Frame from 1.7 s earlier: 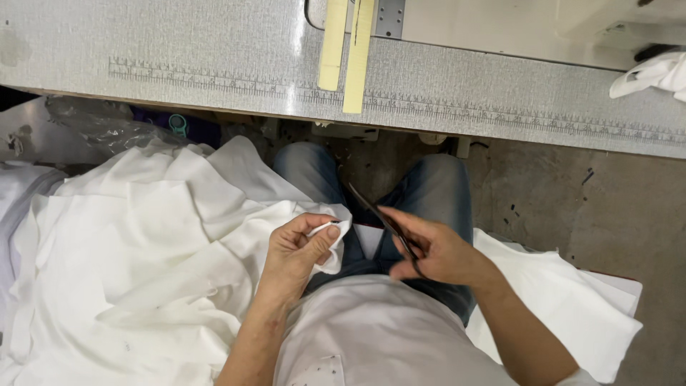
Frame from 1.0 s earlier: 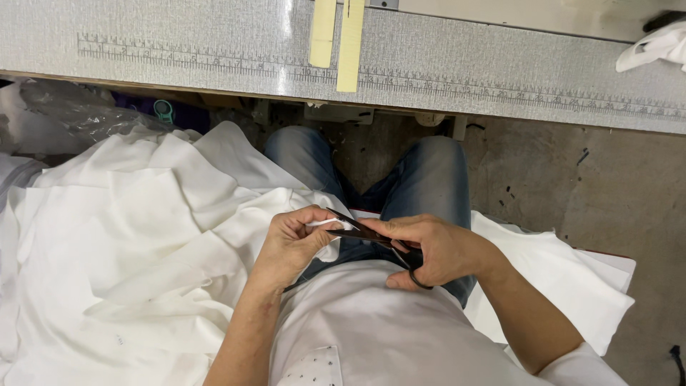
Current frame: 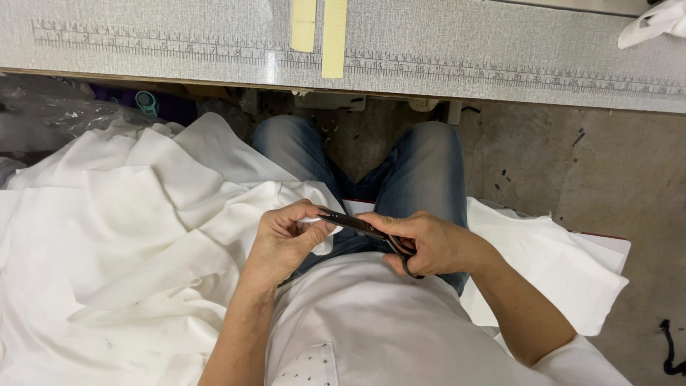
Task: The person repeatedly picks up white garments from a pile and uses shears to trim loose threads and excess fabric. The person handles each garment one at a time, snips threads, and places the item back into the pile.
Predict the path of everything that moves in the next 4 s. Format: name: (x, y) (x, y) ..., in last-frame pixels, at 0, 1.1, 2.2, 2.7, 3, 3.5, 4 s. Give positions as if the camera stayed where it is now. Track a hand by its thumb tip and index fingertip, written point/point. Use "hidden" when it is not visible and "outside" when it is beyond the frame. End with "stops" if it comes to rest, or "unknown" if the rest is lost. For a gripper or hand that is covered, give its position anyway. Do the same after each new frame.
black shears: (375, 233) (569, 112) (535, 100) (364, 170) (363, 129) (337, 187) (355, 189)
white garment: (209, 238) (338, 194) (350, 175) (299, 182) (317, 229) (307, 195) (321, 221)
left hand: (338, 232)/(336, 228) (274, 266)/(272, 257) (258, 216)/(265, 207) (277, 241)/(257, 161) (213, 251)/(220, 251) (246, 234)/(263, 233) (329, 255)/(311, 196)
right hand: (387, 264)/(359, 219) (495, 135)/(540, 110) (478, 133)/(521, 91) (347, 207)/(351, 182) (346, 186)/(352, 169) (312, 252)/(324, 213) (344, 227)/(347, 208)

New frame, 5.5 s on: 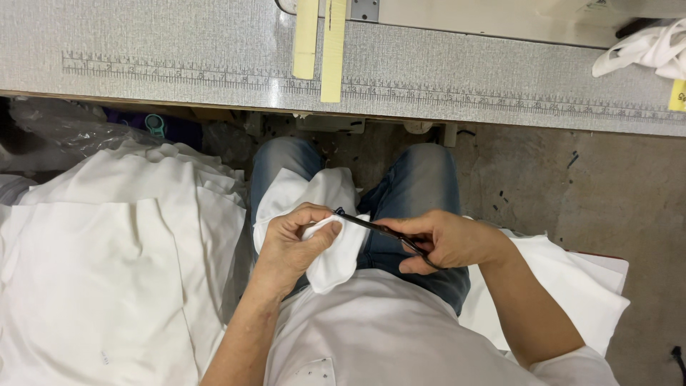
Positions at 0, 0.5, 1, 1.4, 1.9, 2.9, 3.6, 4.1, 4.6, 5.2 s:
black shears: (388, 231) (387, 243) (381, 245) (382, 252) (385, 239) outside (538, 304) (490, 326) (502, 279) (471, 199)
white garment: (311, 220) (304, 212) (306, 214) (305, 214) (306, 214) (493, 196) outside (551, 291) stops
white garment: (102, 289) (102, 289) (102, 289) (102, 289) (102, 289) (102, 289) (102, 289) (102, 289) (102, 289) (102, 332)
left hand: (340, 231)/(339, 226) (341, 236)/(341, 231) (342, 243)/(345, 236) (341, 248)/(344, 242) (341, 251)/(344, 242) (282, 251)/(299, 239) (601, 231)/(676, 263) (436, 214)/(451, 215) (366, 257)/(374, 250) outside
right hand: (402, 279)/(376, 228) (398, 294)/(368, 240) (392, 297)/(362, 237) (392, 301)/(365, 243) (386, 291)/(368, 231) outside unknown

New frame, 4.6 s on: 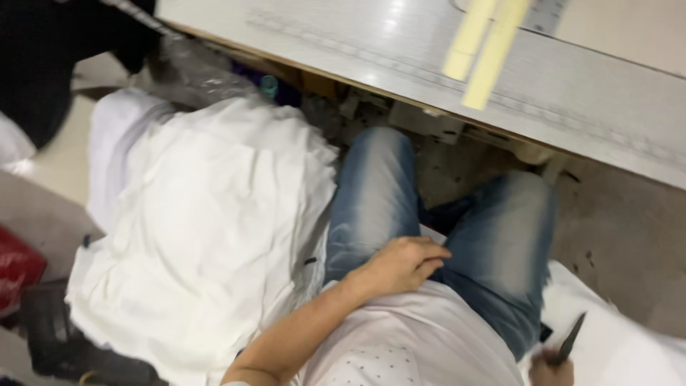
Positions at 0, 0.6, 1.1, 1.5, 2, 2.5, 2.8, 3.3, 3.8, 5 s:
black shears: (568, 343) (568, 248) (518, 235) (439, 261) (553, 237) (480, 222) (447, 219) (482, 213) (474, 213) (453, 259)
white garment: (198, 236) (191, 251) (195, 263) (222, 270) (280, 233) (274, 208) (270, 208) (278, 209) stops
left hand: (441, 267)/(450, 263) (240, 340)/(224, 346) (249, 379)/(235, 366) (368, 289)/(363, 254) (429, 273)/(442, 217) (410, 260)/(413, 255) (402, 251)/(401, 238) (420, 247)/(409, 239) (419, 229)/(419, 228) (415, 242)/(424, 232)
right hand: (552, 348)/(550, 346) (544, 280)/(553, 264) (504, 254)/(506, 244) (417, 286)/(415, 249) (472, 248)/(469, 239) (441, 244)/(437, 234) (421, 251)/(429, 228) (436, 238)/(436, 236) (434, 241)/(434, 236) (433, 303)/(439, 233)

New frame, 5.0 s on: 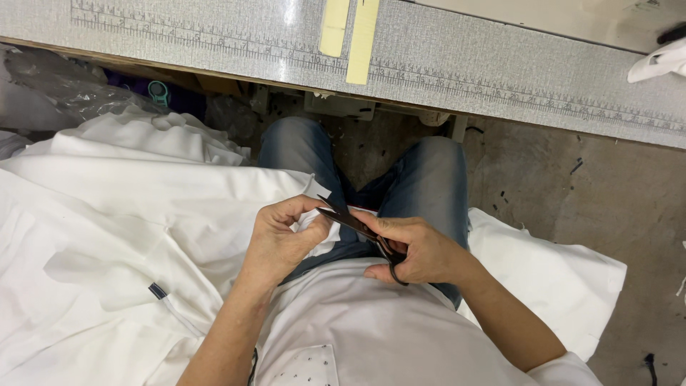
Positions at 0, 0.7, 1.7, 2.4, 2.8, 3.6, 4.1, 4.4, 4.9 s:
black shears: (370, 234) (371, 235) (515, 178) (432, 213) (349, 214) (388, 211) (386, 243) (382, 240) (373, 238)
white garment: (161, 231) (162, 230) (268, 228) (314, 211) (313, 190) (319, 200) (321, 192) stops
left hand: (332, 226)/(338, 214) (331, 229)/(337, 222) (242, 305)/(170, 276) (318, 276)/(309, 272) (348, 261)/(333, 229) (316, 214)/(319, 213) (330, 222)/(328, 217) (331, 226)/(333, 220) (335, 230)/(335, 224)
right hand: (361, 281)/(350, 212) (374, 270)/(364, 220) (478, 173)/(509, 154) (417, 218)/(416, 196) (344, 261)/(335, 220) (386, 266)/(380, 201) (401, 303)/(363, 228) (397, 297)/(360, 226) (389, 296)/(357, 227)

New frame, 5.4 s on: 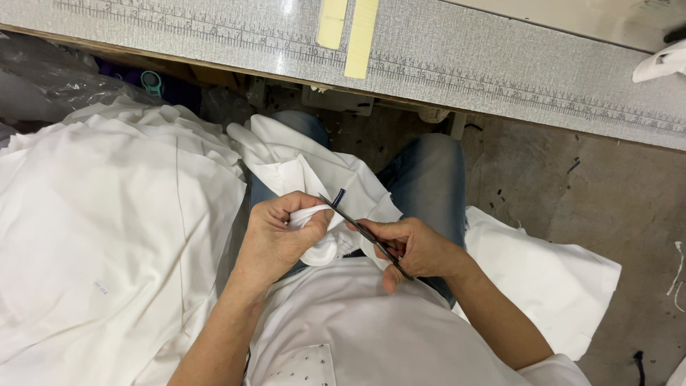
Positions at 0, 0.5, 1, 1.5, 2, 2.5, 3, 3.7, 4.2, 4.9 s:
black shears: (369, 236) (432, 219) (575, 179) (493, 196) (377, 226) (535, 205) (516, 241) (497, 279) (383, 207) (360, 208)
white garment: (313, 186) hidden (378, 233) (320, 251) (322, 211) (526, 234) outside (567, 309) stops
white garment: (107, 247) (107, 247) (107, 247) (107, 247) (107, 247) (107, 247) (107, 247) (107, 247) (107, 247) outside
left hand: (329, 231)/(332, 224) (209, 243)/(206, 226) (145, 267)/(159, 253) (164, 268)/(170, 268) (256, 278)/(258, 262) (221, 213)/(247, 174) (601, 260)/(656, 300) (382, 223)/(393, 215) (232, 299)/(224, 309) (179, 342)/(181, 338)
right hand: (381, 297)/(355, 226) (428, 269)/(419, 225) (527, 213)/(540, 198) (475, 215)/(479, 204) (412, 248)/(392, 237) (501, 218)/(502, 210) outside (484, 309)/(473, 291) (407, 233)/(381, 213) (364, 244)/(352, 217)

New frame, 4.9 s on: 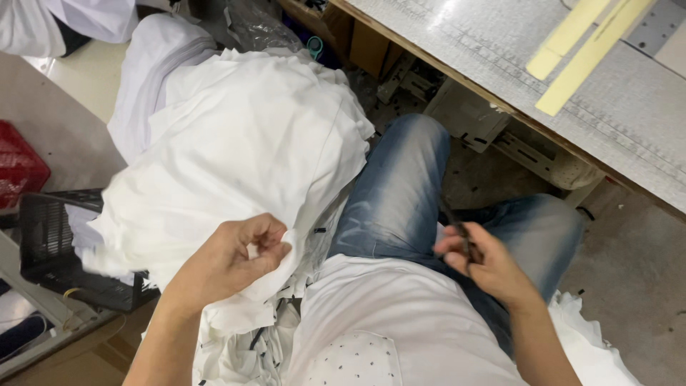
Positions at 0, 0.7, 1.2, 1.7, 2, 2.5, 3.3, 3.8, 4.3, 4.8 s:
black shears: (459, 231) (422, 226) (480, 227) (522, 229) (538, 230) (514, 225) (491, 215) (480, 235) (468, 245) (462, 240)
white garment: (225, 182) (339, 155) (331, 179) (290, 180) (299, 168) (283, 182) (335, 145) (335, 140) (344, 135) (339, 134)
left hand: (282, 258)/(284, 256) (396, 219)/(390, 191) (521, 317)/(516, 272) (468, 205)/(464, 189) (446, 268)/(457, 261) (462, 272)/(458, 249) (444, 214)/(435, 217) (447, 199)/(436, 200) (469, 202)/(453, 205) (461, 203)/(448, 206)
right hand: (447, 264)/(446, 235) (403, 265)/(389, 244) (429, 260)/(415, 232) unknown

